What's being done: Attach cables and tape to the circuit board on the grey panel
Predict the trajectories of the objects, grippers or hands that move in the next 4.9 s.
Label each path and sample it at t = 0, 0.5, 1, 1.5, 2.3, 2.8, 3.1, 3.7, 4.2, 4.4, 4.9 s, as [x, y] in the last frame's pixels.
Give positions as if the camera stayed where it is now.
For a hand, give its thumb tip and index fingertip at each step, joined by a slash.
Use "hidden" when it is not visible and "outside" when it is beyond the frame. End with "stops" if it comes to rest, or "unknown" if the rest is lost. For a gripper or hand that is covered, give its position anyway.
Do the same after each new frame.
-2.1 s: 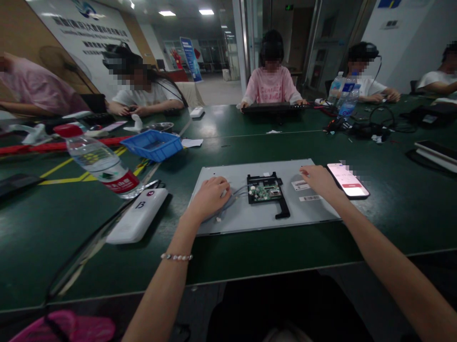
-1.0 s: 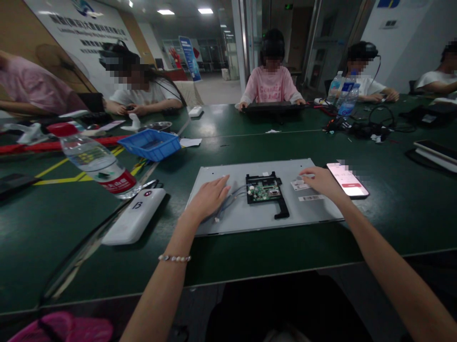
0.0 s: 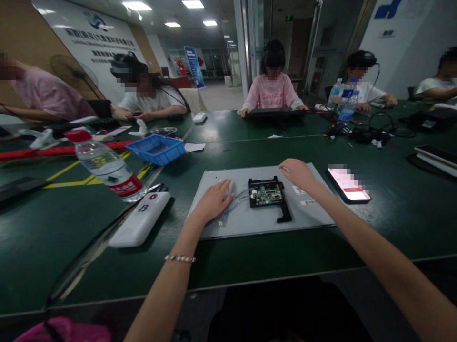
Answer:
small white tape square: [281, 167] [286, 175] [286, 175] [286, 175] [287, 174] [269, 175] stops
left hand: [233, 195]/[232, 181] [234, 185]/[233, 170] [259, 179]/[258, 167] [256, 183]/[257, 179] [260, 186]/[258, 178] [260, 186]/[258, 181] [260, 186]/[258, 181] [257, 182]/[258, 177] [275, 194]/[279, 188] [277, 196]/[282, 192] [278, 197]/[282, 189]
right hand: [282, 171]/[277, 172] [296, 176]/[289, 173] [291, 179]/[287, 175] [291, 178]/[286, 178] [291, 175]/[286, 175] [273, 177]/[269, 178] [272, 181]/[268, 182] [290, 175]/[284, 171] [304, 188]/[300, 185] [304, 188]/[299, 186] [302, 185]/[298, 184]

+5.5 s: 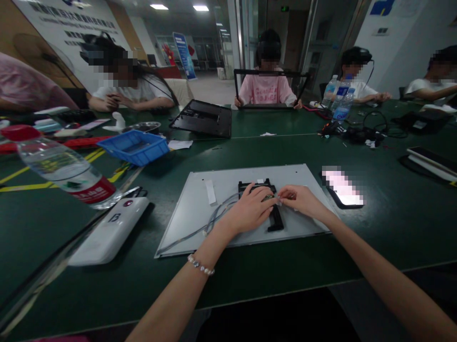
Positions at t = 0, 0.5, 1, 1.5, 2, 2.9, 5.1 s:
small white tape square: [261, 181] [261, 181] [261, 181] [261, 181] [261, 181] [282, 179] [274, 145]
small translucent tape piece: [277, 200] [277, 199] [281, 204] [282, 203] [294, 209] stops
left hand: [272, 209]/[281, 202] [272, 209]/[280, 203] [258, 194]/[263, 188] [259, 196]/[263, 191] [261, 199]/[265, 196] [260, 199]/[263, 197] [251, 197]/[258, 195]
right hand: [282, 201]/[278, 198] [281, 201]/[277, 197] [285, 201]/[279, 199] [287, 202]/[282, 198] [284, 186]/[278, 179] [291, 180]/[282, 176] [317, 185]/[295, 165]

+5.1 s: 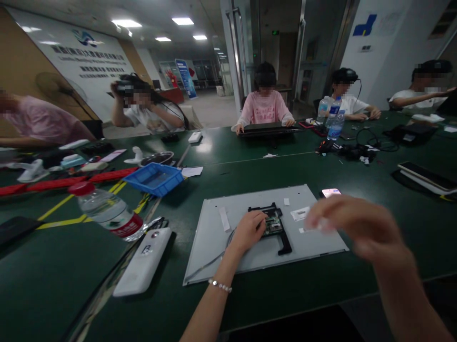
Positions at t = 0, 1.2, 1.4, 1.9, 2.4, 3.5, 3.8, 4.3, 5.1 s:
small white tape square: [286, 201] [255, 205] stops
small translucent tape piece: [301, 230] hidden hidden hidden [295, 215] [283, 220] [283, 221] [287, 224] [288, 224]
left hand: [264, 222]/[270, 219] [266, 224]/[269, 224] [266, 223]/[269, 224] [271, 225]/[272, 221] [271, 225]/[274, 223] [281, 238]/[286, 228] [282, 238]/[287, 228] [229, 212]/[222, 196] [220, 218]/[222, 217]
right hand: [318, 232]/[302, 218] [258, 208]/[260, 212] [260, 207]/[259, 208] [302, 215]/[300, 209] [298, 216]/[295, 212] [287, 224]/[281, 214] [288, 224]/[283, 220] [292, 219]/[285, 218] [294, 219]/[287, 218]

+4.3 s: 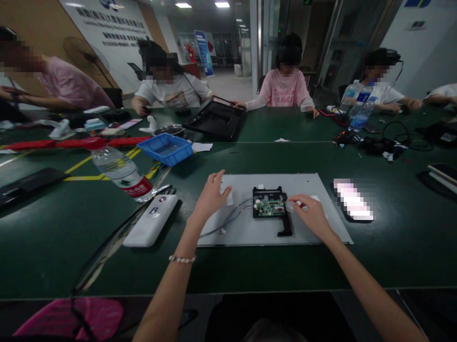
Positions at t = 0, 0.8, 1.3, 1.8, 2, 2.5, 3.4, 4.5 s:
small white tape square: [261, 186] [261, 186] [261, 186] [261, 186] [261, 186] [261, 186] [266, 184] [288, 183]
long white tape strip: [228, 198] [229, 193] [238, 216] [238, 212] [237, 211] [235, 208] [226, 197] hidden
left hand: [231, 187]/[226, 171] [222, 191]/[224, 191] [234, 214]/[237, 207] [240, 221]/[236, 208] [246, 221]/[242, 204] [246, 224]/[249, 216] [226, 214]/[233, 211] [259, 185]/[263, 178]
right hand: [295, 203]/[288, 201] [296, 204]/[289, 201] [297, 204]/[289, 202] [293, 209]/[289, 204] [292, 211]/[289, 207] [312, 200]/[310, 195] [269, 185]/[266, 186] [308, 204]/[302, 198]

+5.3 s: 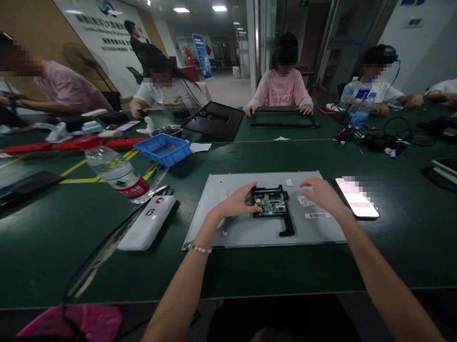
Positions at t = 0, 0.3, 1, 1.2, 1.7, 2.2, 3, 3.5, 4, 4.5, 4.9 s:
small white tape square: [289, 181] [291, 183] [261, 184] stops
left hand: [259, 209]/[258, 183] [259, 209]/[258, 185] [260, 210]/[259, 184] [260, 211]/[259, 184] [261, 210]/[258, 181] [260, 210]/[256, 178] [275, 209]/[284, 199] [282, 218]/[290, 204] [282, 218]/[290, 207] stops
right hand: [304, 191]/[300, 188] [292, 187]/[287, 184] [265, 184]/[262, 185] [263, 187]/[261, 188] [264, 190]/[257, 182] [293, 185]/[290, 180] [311, 202]/[305, 194] [315, 203]/[306, 188] [306, 211]/[298, 204] [302, 216]/[296, 210] [297, 215]/[299, 217]

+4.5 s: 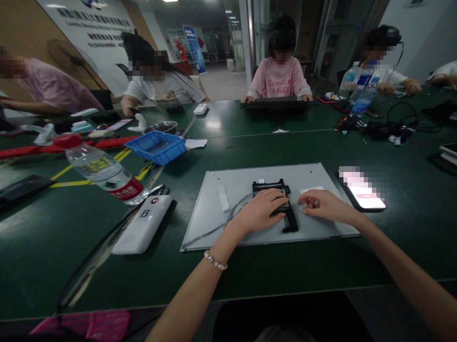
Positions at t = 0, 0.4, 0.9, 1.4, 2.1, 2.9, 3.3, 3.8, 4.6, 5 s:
small translucent tape piece: [300, 205] [299, 207] [298, 202] [296, 201] stops
long white tape strip: [224, 198] [224, 198] [224, 198] [224, 198] [224, 198] [225, 200] [230, 199] [240, 211] stops
left hand: [284, 214]/[292, 202] [284, 214]/[293, 202] [284, 214]/[292, 202] [284, 214]/[293, 202] [283, 212]/[294, 202] [223, 191]/[225, 189] [228, 190]/[230, 192] [230, 191]/[233, 186] [238, 212]/[239, 204] [238, 209]/[239, 204]
right hand: [305, 211]/[298, 204] [300, 210]/[302, 212] [302, 202]/[296, 204] [300, 200]/[298, 201] [295, 202]/[292, 197] [297, 203]/[294, 201] [297, 200]/[292, 200] [258, 217]/[246, 213] [242, 245]/[239, 230] [243, 243]/[238, 230]

